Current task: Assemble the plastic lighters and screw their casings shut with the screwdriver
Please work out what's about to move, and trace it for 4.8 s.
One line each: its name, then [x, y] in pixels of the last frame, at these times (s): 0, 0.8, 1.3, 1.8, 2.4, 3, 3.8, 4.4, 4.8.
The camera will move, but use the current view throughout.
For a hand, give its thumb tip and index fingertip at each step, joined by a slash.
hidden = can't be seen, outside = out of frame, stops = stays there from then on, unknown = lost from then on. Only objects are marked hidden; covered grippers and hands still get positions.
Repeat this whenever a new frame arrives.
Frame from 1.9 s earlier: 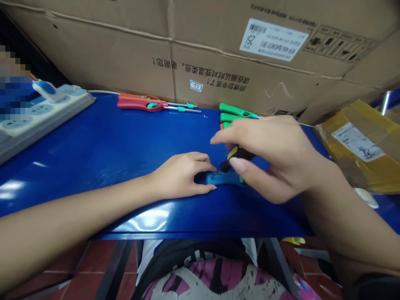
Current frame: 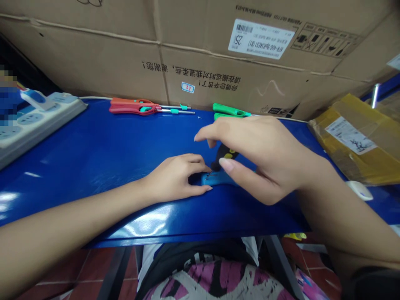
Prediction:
black and yellow screwdriver: [225, 155] [224, 154] [224, 155] [221, 155] [232, 155] [220, 160] [218, 163] [219, 159] [222, 158]
right hand: [217, 164]/[199, 145] [222, 155]/[203, 136] [215, 159]/[210, 149] [220, 163]/[200, 144] [217, 155]/[214, 152] [223, 165]/[200, 154] [222, 161]/[201, 151] [221, 166]/[204, 154] [215, 168]/[207, 155]

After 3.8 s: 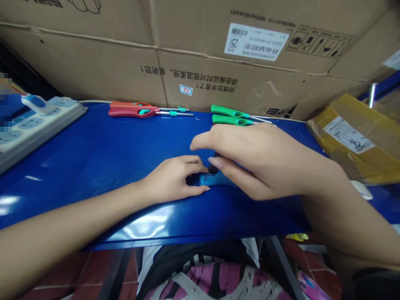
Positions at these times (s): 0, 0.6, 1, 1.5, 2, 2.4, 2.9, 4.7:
black and yellow screwdriver: [214, 165] [214, 161] [220, 159] [221, 162] [222, 165] [251, 137] [278, 112] [250, 146]
blue plastic lighter: [219, 180] [217, 180] [218, 181] [205, 182] [206, 183] [208, 180] [217, 172] [239, 115]
left hand: [207, 187]/[209, 175] [207, 186]/[209, 175] [207, 186]/[209, 176] [205, 185]/[203, 179] [205, 187]/[205, 180] [206, 185]/[205, 177] [197, 180]/[201, 169] [206, 110]/[206, 106]
right hand: [217, 163]/[197, 153] [216, 167]/[200, 156] [211, 170]/[204, 157] [203, 172]/[198, 158] [204, 175]/[203, 165] [216, 174]/[198, 167] [283, 116]/[286, 111] [235, 131]/[228, 133]

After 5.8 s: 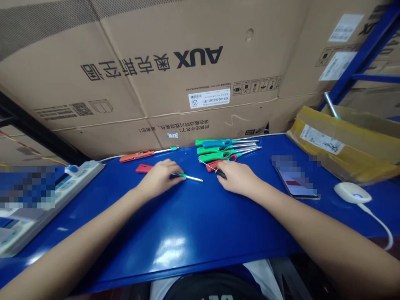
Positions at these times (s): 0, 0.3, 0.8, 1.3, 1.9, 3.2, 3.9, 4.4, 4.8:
black and yellow screwdriver: [217, 171] [217, 174] [197, 175] stops
red lighter body with fuel tank: [153, 170] [203, 203] [212, 210] [198, 196] [193, 195] stops
metal lighter nozzle with wires: [189, 178] [248, 231] [267, 244] hidden hidden [241, 181] stops
turquoise lighter trigger: hidden [205, 205] [223, 218] [212, 193] [211, 197] hidden [212, 193] stops
left hand: [186, 178]/[184, 176] [201, 208]/[209, 189] [193, 211]/[200, 193] [190, 206]/[196, 193] [189, 204]/[194, 196] [193, 202]/[194, 196] [193, 199]/[191, 198] stops
right hand: [219, 176]/[218, 174] [220, 176]/[219, 172] [215, 226]/[223, 207] [210, 199]/[204, 193] [208, 204]/[209, 202] [209, 196]/[210, 197] [206, 199]/[207, 194] [209, 191]/[208, 193] [205, 194]/[207, 193]

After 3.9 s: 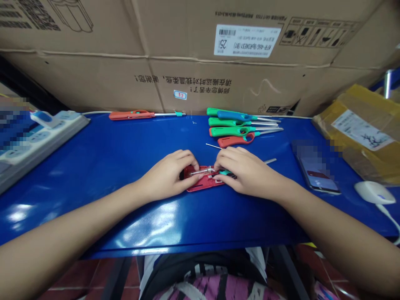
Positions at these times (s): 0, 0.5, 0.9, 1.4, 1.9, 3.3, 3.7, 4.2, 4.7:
red lighter body with fuel tank: [203, 172] [203, 170] [203, 170] [204, 168] [207, 167] [206, 165] [206, 164] [207, 163] [209, 163]
metal lighter nozzle with wires: [267, 162] [267, 163] [271, 162] [270, 161] hidden [251, 169] [257, 163] [249, 165] [241, 170]
turquoise lighter trigger: [224, 172] [225, 172] [225, 171] [225, 172] [225, 174] [224, 160] [223, 160] [224, 159] [220, 163]
left hand: [203, 176]/[198, 174] [202, 174]/[198, 173] [203, 174]/[199, 173] [201, 172]/[198, 171] [200, 172]/[202, 161] [192, 180]/[194, 184] [196, 190]/[196, 185] [198, 193]/[198, 183] [204, 186]/[202, 173]
right hand: [216, 178]/[217, 173] [220, 170]/[218, 172] [219, 173]/[220, 172] [221, 169]/[224, 174] [230, 177]/[232, 169] [240, 174]/[241, 174] [254, 169]/[248, 164] [243, 170]/[243, 168] [230, 174]/[231, 173]

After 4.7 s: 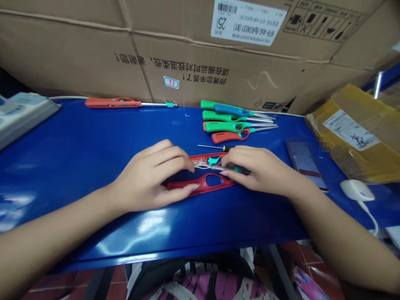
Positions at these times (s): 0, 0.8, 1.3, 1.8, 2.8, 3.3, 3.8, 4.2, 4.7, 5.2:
metal lighter nozzle with wires: [236, 169] [228, 174] [252, 167] [239, 171] stops
turquoise lighter trigger: [214, 161] [213, 162] [213, 162] [215, 163] [203, 179] [209, 184] [208, 182] [207, 182] [208, 181] [210, 185]
left hand: [196, 186]/[194, 171] [200, 179]/[201, 175] [198, 188]/[187, 179] [197, 196]/[188, 187] [201, 185]/[206, 174] [200, 196]/[205, 176] [198, 195]/[205, 176] [197, 194]/[204, 175] [198, 194]/[205, 175] [197, 195]/[209, 182]
right hand: [224, 173]/[225, 172] [218, 182]/[215, 176] [240, 172]/[242, 170] [222, 163]/[221, 164] [213, 184]/[213, 182] [222, 189]/[224, 192] [220, 186]/[222, 189] stops

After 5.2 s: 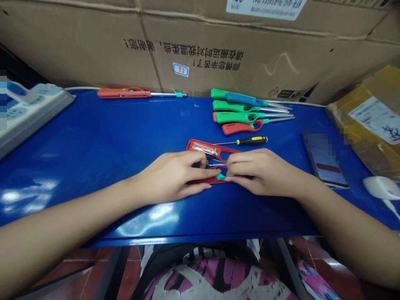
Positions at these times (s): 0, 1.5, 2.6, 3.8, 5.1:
red lighter casing half: [211, 178] [209, 168] stops
turquoise lighter trigger: [221, 177] [211, 166] stops
left hand: [207, 185]/[219, 174] [204, 177]/[200, 168] [204, 173]/[207, 161] [205, 174]/[207, 161] [204, 171]/[204, 168]
right hand: [229, 178]/[230, 183] [250, 165]/[246, 170] [247, 166]/[242, 166] [243, 163]/[245, 167] [233, 169]/[230, 169]

